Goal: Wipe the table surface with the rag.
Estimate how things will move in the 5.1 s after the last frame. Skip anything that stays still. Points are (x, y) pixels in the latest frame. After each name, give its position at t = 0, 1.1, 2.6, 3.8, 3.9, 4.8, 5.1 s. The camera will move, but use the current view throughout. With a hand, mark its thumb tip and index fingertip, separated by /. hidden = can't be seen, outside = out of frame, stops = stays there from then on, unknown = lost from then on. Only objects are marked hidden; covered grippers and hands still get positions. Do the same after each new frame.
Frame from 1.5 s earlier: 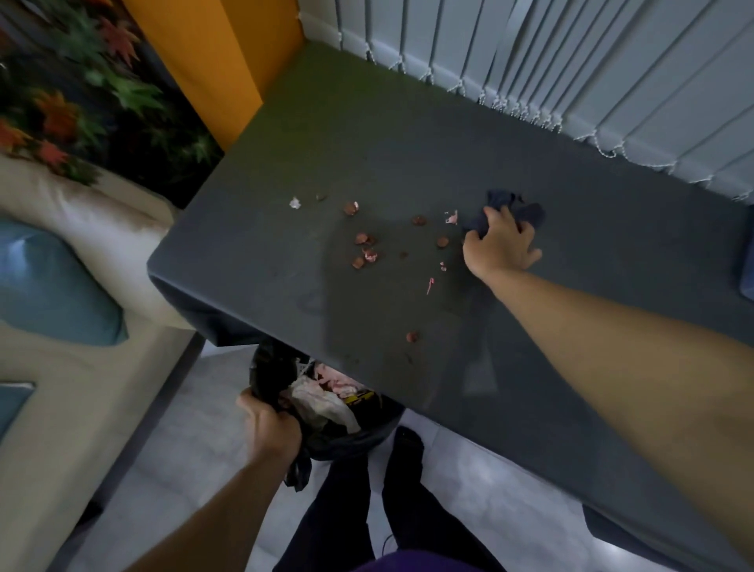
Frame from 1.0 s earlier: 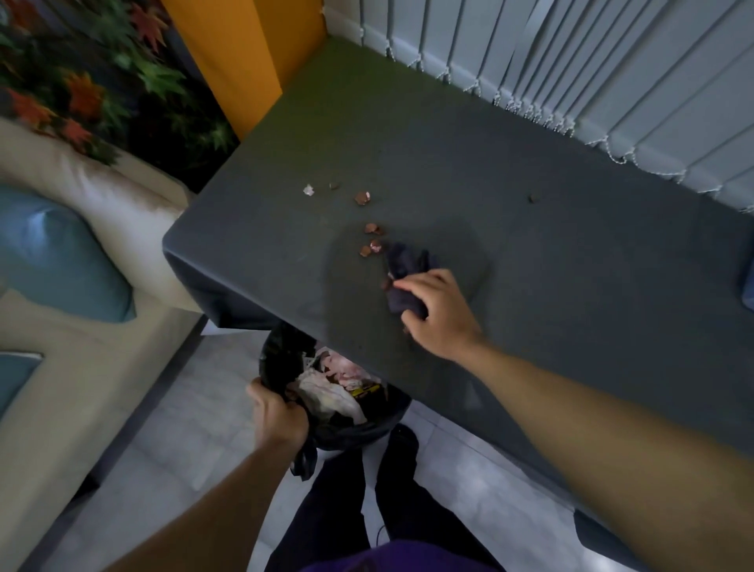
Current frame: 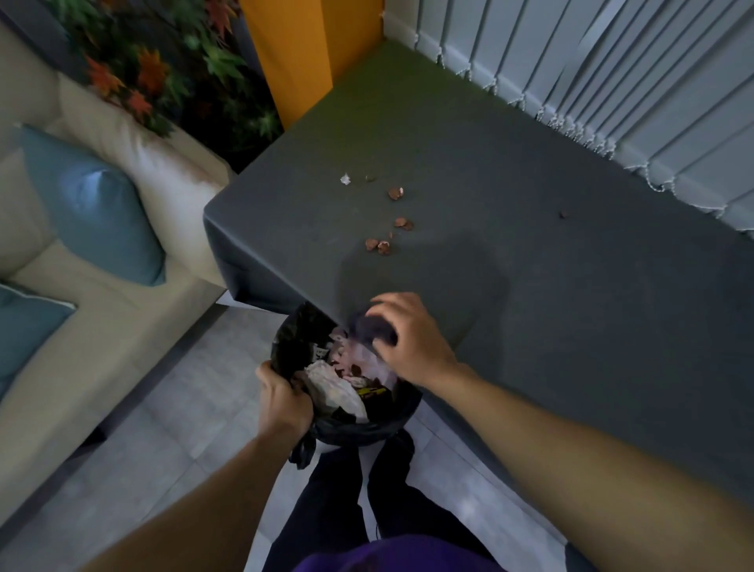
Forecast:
dark blue rag: (373, 330) (555, 210) (370, 317) (331, 330) (334, 329) (321, 340) (370, 277)
trash bin with black liner: (345, 377) (384, 392) (329, 360) (319, 354) (320, 354) (314, 349) (309, 343)
left hand: (291, 391)/(281, 373) (334, 376)/(332, 353) (278, 374)/(265, 362) (270, 366)/(256, 351) (270, 366)/(257, 352) (268, 359)/(254, 342) (261, 345)/(247, 340)
right hand: (378, 333)/(372, 319) (552, 218)/(562, 201) (373, 323)/(364, 308) (333, 340)/(324, 329) (337, 332)/(326, 319) (330, 340)/(321, 324) (378, 277)/(380, 275)

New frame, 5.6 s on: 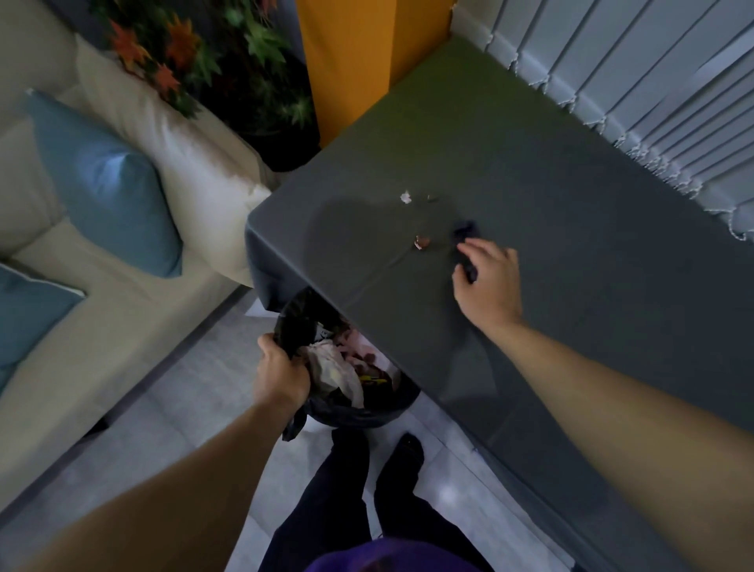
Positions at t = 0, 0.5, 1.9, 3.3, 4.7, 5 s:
dark blue rag: (467, 245) (420, 197) (371, 343) (412, 303) (314, 248) (307, 209)
trash bin with black liner: (344, 362) (341, 355) (353, 384) (360, 384) (309, 327) (309, 332)
left hand: (292, 362)/(283, 348) (287, 352)/(281, 336) (294, 398)/(285, 384) (302, 394)/(290, 382) (252, 331)/(247, 317) (254, 340)/(248, 325)
right hand: (459, 267)/(460, 246) (426, 215)/(410, 193) (393, 346)/(369, 319) (432, 310)/(421, 291) (317, 245)/(301, 239) (309, 227)/(300, 204)

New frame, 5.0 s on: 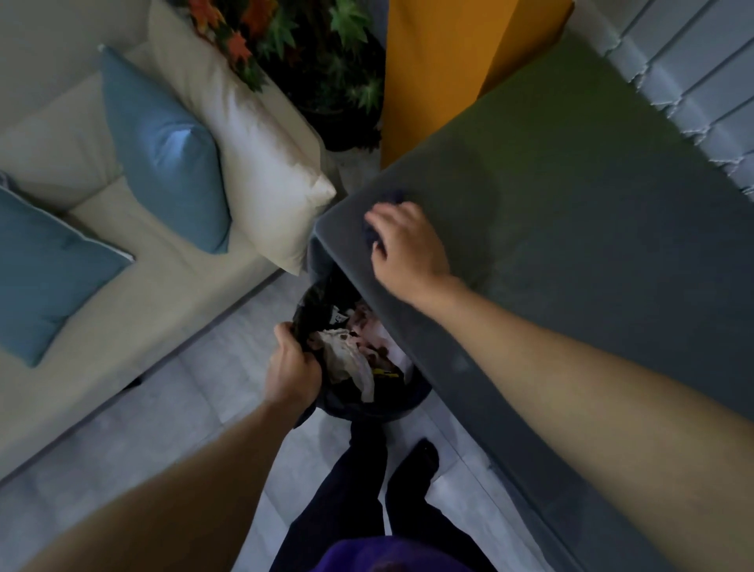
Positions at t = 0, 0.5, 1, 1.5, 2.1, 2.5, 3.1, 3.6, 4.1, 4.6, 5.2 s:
dark blue rag: (381, 224) (415, 318) (495, 383) (552, 352) (557, 218) (506, 282) (567, 353) (546, 402) (520, 404) (515, 427) (510, 457)
trash bin with black liner: (360, 351) (391, 394) (439, 447) (438, 428) (417, 413) (424, 419) (447, 455) (448, 465) (440, 464) (437, 461) (463, 494)
left hand: (304, 352)/(300, 336) (331, 396)/(326, 380) (387, 429)/(380, 413) (391, 394)/(392, 373) (383, 362)/(383, 337) (389, 378)/(389, 357) (398, 434)/(391, 415) (391, 454)/(384, 408) (378, 454)/(370, 416) (379, 455)/(365, 421) (406, 467)/(400, 426)
right hand: (380, 245)/(373, 217) (428, 341)/(410, 325) (512, 404)/(492, 389) (563, 375)/(553, 356) (551, 252)/(535, 229) (518, 313)/(502, 290) (566, 384)/(554, 354) (563, 409)/(556, 381) (536, 407)/(521, 383) (534, 432)/(517, 414) (531, 470)/(518, 450)

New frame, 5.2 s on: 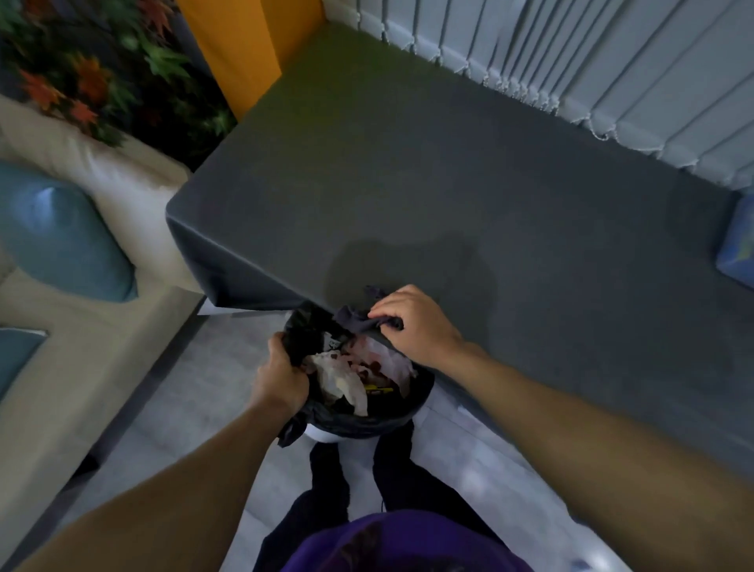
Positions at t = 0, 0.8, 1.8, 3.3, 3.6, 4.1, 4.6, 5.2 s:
dark blue rag: (365, 316) (574, 311) (602, 332) stops
trash bin with black liner: (357, 373) (406, 438) (419, 476) (208, 389) (187, 376) (199, 366) (225, 363) (221, 359)
left hand: (298, 365)/(287, 338) (339, 392)/(357, 371) (366, 404)/(392, 380) (120, 404)/(113, 347) (113, 407)/(98, 357) (165, 392)/(135, 361) (202, 382)/(177, 363) (206, 375)/(181, 362)
right hand: (385, 320)/(372, 310) (604, 326)/(601, 320) (501, 483)/(496, 469) (296, 357)/(272, 324) (236, 348)/(233, 311) (216, 352)/(226, 312) (239, 356)/(243, 324) (224, 352)/(231, 325)

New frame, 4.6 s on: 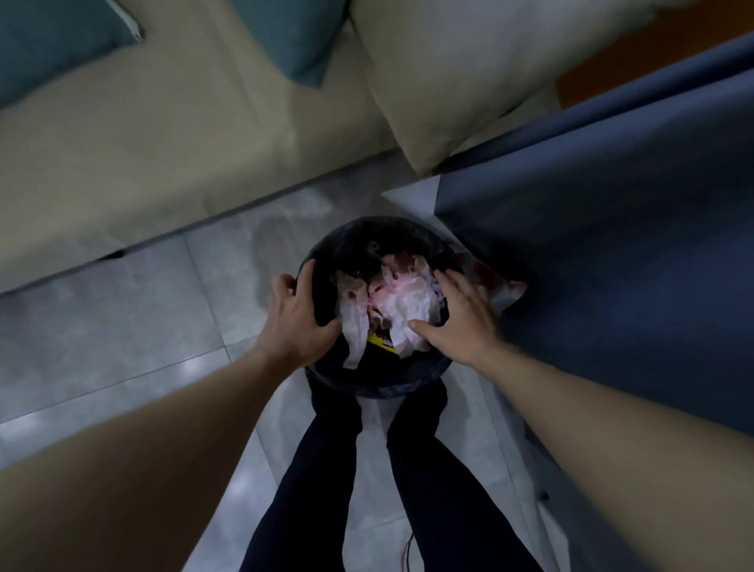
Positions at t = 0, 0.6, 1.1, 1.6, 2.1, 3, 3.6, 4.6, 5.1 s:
trash bin with black liner: (377, 308) (369, 291) (375, 313) stops
left hand: (335, 319)/(314, 257) (338, 302)/(310, 246) (350, 223)/(328, 134) unknown
right hand: (409, 321)/(439, 268) (389, 292)/(415, 248) (428, 269)/(458, 191) unknown

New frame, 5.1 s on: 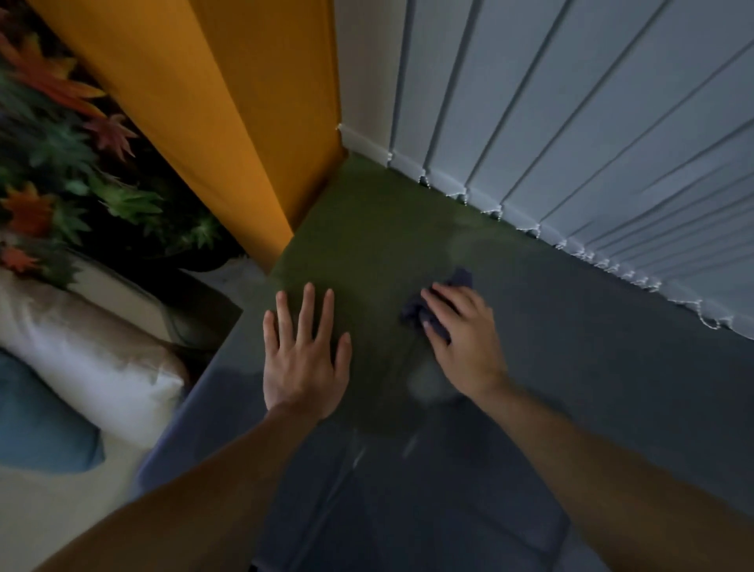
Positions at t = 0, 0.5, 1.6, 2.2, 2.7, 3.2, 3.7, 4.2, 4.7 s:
dark blue rag: (432, 304) (379, 258) (343, 312) (267, 439) (295, 460) (301, 479) (348, 463) (380, 429) (409, 343)
left hand: (343, 333)/(323, 295) (344, 335)/(324, 294) (260, 410)/(236, 369) (227, 428)/(211, 387) (224, 431)/(207, 388) (229, 427)/(207, 388) (238, 429)/(218, 388) (317, 360)/(314, 319) (369, 345)/(339, 301)
right hand: (427, 318)/(427, 291) (384, 271)/(374, 252) (354, 317)/(353, 295) (302, 424)/(282, 403) (327, 434)/(308, 413) (331, 452)/(318, 430) (371, 425)/(357, 403) (391, 411)/(374, 386) (413, 339)/(396, 319)

